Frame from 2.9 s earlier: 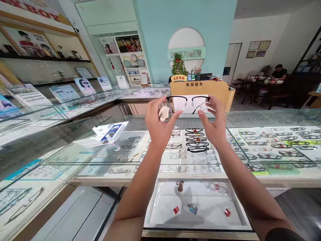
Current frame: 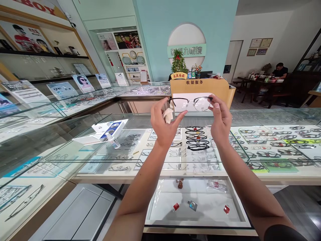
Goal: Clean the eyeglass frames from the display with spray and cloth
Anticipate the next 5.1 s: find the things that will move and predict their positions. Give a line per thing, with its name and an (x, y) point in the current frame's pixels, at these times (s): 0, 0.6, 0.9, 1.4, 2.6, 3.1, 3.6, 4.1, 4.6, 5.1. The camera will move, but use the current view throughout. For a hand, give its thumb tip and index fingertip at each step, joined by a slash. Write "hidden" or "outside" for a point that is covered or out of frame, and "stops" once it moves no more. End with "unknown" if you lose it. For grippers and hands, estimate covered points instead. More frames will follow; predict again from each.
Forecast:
black half-rim eyeglasses: (191, 103) (189, 106) (191, 107) (193, 105) (196, 112) (199, 113) (192, 111) (193, 113) (181, 114) (174, 117)
beige cleaning cloth: (168, 115) (168, 114) (168, 115) (170, 114) (177, 115) (180, 116) (176, 124) (139, 149) (146, 143) (146, 143)
left hand: (188, 114)/(167, 100) (185, 113)/(169, 101) (187, 114)/(168, 102) (189, 115)/(169, 100) (192, 118)/(183, 103) (196, 122)/(183, 100) (190, 117)/(185, 104) (157, 133)/(151, 132) (177, 126)/(177, 127) (177, 123)/(175, 124)
right hand: (216, 105)/(210, 97) (213, 105)/(211, 104) (214, 103)/(212, 104) (216, 101)/(213, 103) (206, 111)/(205, 110) (201, 116)/(201, 120) (197, 118)/(196, 120) (193, 115)/(193, 117) (185, 120)/(184, 123) (178, 127)/(173, 126)

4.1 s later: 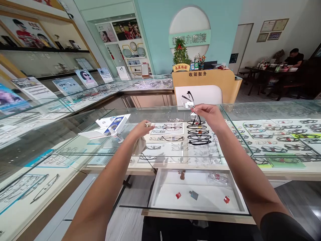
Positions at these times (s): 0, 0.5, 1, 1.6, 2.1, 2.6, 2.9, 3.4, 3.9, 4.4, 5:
black half-rim eyeglasses: (193, 107) (179, 108) (172, 113) (172, 127) (176, 127) (177, 127) (177, 126) (175, 121) stops
round brown eyeglasses: hidden hidden hidden hidden hidden hidden hidden (177, 130) (177, 130) (177, 129) (193, 128)
left hand: (158, 128)/(151, 126) (176, 120)/(176, 121) (176, 118)/(174, 119) (172, 126)/(171, 127) (170, 128)/(172, 129) (171, 131)/(172, 133) (171, 131)/(172, 132) (172, 128)/(173, 128) (172, 127)/(173, 128) (173, 128)/(172, 132) (192, 128)/(189, 130)
right hand: (193, 110)/(193, 111) (184, 114)/(184, 117) (177, 122)/(172, 121) (203, 139)/(202, 140) (203, 140)/(202, 144) (202, 141)/(200, 143) (203, 141)/(201, 144) (203, 141)/(202, 145) (203, 141)/(202, 145) (202, 141)/(202, 145) (210, 129)/(206, 133)

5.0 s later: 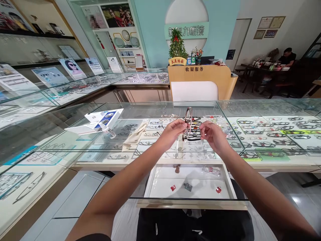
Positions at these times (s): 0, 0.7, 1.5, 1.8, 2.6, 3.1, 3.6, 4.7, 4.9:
left hand: (188, 124)/(185, 125) (186, 130)/(185, 130) (186, 123)/(184, 125) (187, 123)/(185, 126) (187, 125)/(184, 127) (186, 124)/(184, 126) (185, 124)/(184, 126) stops
right hand: (205, 125)/(202, 129) (201, 138)/(202, 126) (196, 127)/(199, 128) (195, 129)/(197, 130) (194, 132)/(194, 133) (190, 128)/(190, 130) (192, 128)/(194, 131) (209, 113)/(198, 126) (206, 113)/(193, 118)

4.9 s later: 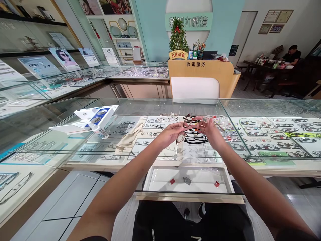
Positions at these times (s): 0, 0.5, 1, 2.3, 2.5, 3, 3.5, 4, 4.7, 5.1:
round brown eyeglasses: (184, 130) (183, 129) (182, 130) (181, 131) (181, 132) (181, 132) (182, 131) (185, 131) (188, 132) (181, 145)
left hand: (185, 128)/(183, 131) (183, 126)/(182, 130) (183, 127)/(181, 130) (183, 126)/(182, 130) (183, 126)/(181, 129) (183, 126)/(181, 129) (185, 126)/(180, 131) (187, 128)/(183, 131) (191, 131)/(188, 134) (180, 140)/(181, 141)
right hand: (212, 116)/(196, 120) (200, 125)/(199, 127) (198, 129)/(201, 133) (180, 169)/(183, 142) (179, 167)/(184, 142) (178, 158)/(186, 142) (179, 154)/(188, 141) (183, 142)/(185, 136) (185, 139)/(183, 135) (181, 158)/(180, 153)

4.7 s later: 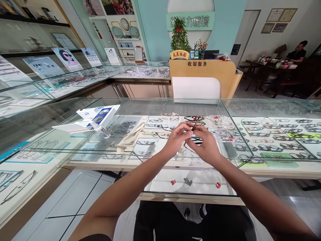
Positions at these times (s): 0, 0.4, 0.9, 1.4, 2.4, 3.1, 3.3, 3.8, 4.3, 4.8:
round brown eyeglasses: (190, 133) (182, 145) (175, 168) (174, 163) (177, 153) (178, 150) (179, 151) (177, 154) (178, 159) (178, 159)
small spray bottle: (105, 132) (105, 132) (105, 132) (105, 132) (105, 132) (105, 132) (105, 132) (105, 132) (98, 134) (98, 131)
left hand: (193, 132)/(190, 134) (182, 141)/(182, 141) (173, 159)/(174, 161) (173, 160)/(175, 158) (176, 151)/(179, 150) (180, 145)/(179, 147) (180, 146)/(179, 146) (154, 134)/(153, 137) (88, 132)/(93, 138) (106, 132)/(100, 130)
right hand: (187, 139)/(185, 135) (183, 158)/(181, 153) (178, 183)/(177, 175) (177, 181)/(177, 173) (178, 168)/(177, 161) (178, 165)/(177, 158) (179, 164)/(177, 157) (178, 170)/(177, 164) (178, 166)/(178, 165) (177, 167)/(177, 168)

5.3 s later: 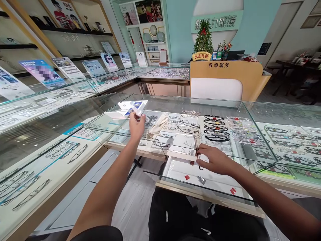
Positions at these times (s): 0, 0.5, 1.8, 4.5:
round brown eyeglasses: (197, 151) (196, 151) (217, 125) (238, 126)
small spray bottle: (137, 115) (172, 116) (198, 118) (138, 117)
left hand: (143, 115)/(141, 114) (175, 121)/(176, 115) (195, 105)/(198, 124) (145, 119)/(140, 118)
right hand: (197, 160)/(196, 159) (197, 158)/(196, 157) (216, 126)/(207, 130) (241, 127)/(228, 129)

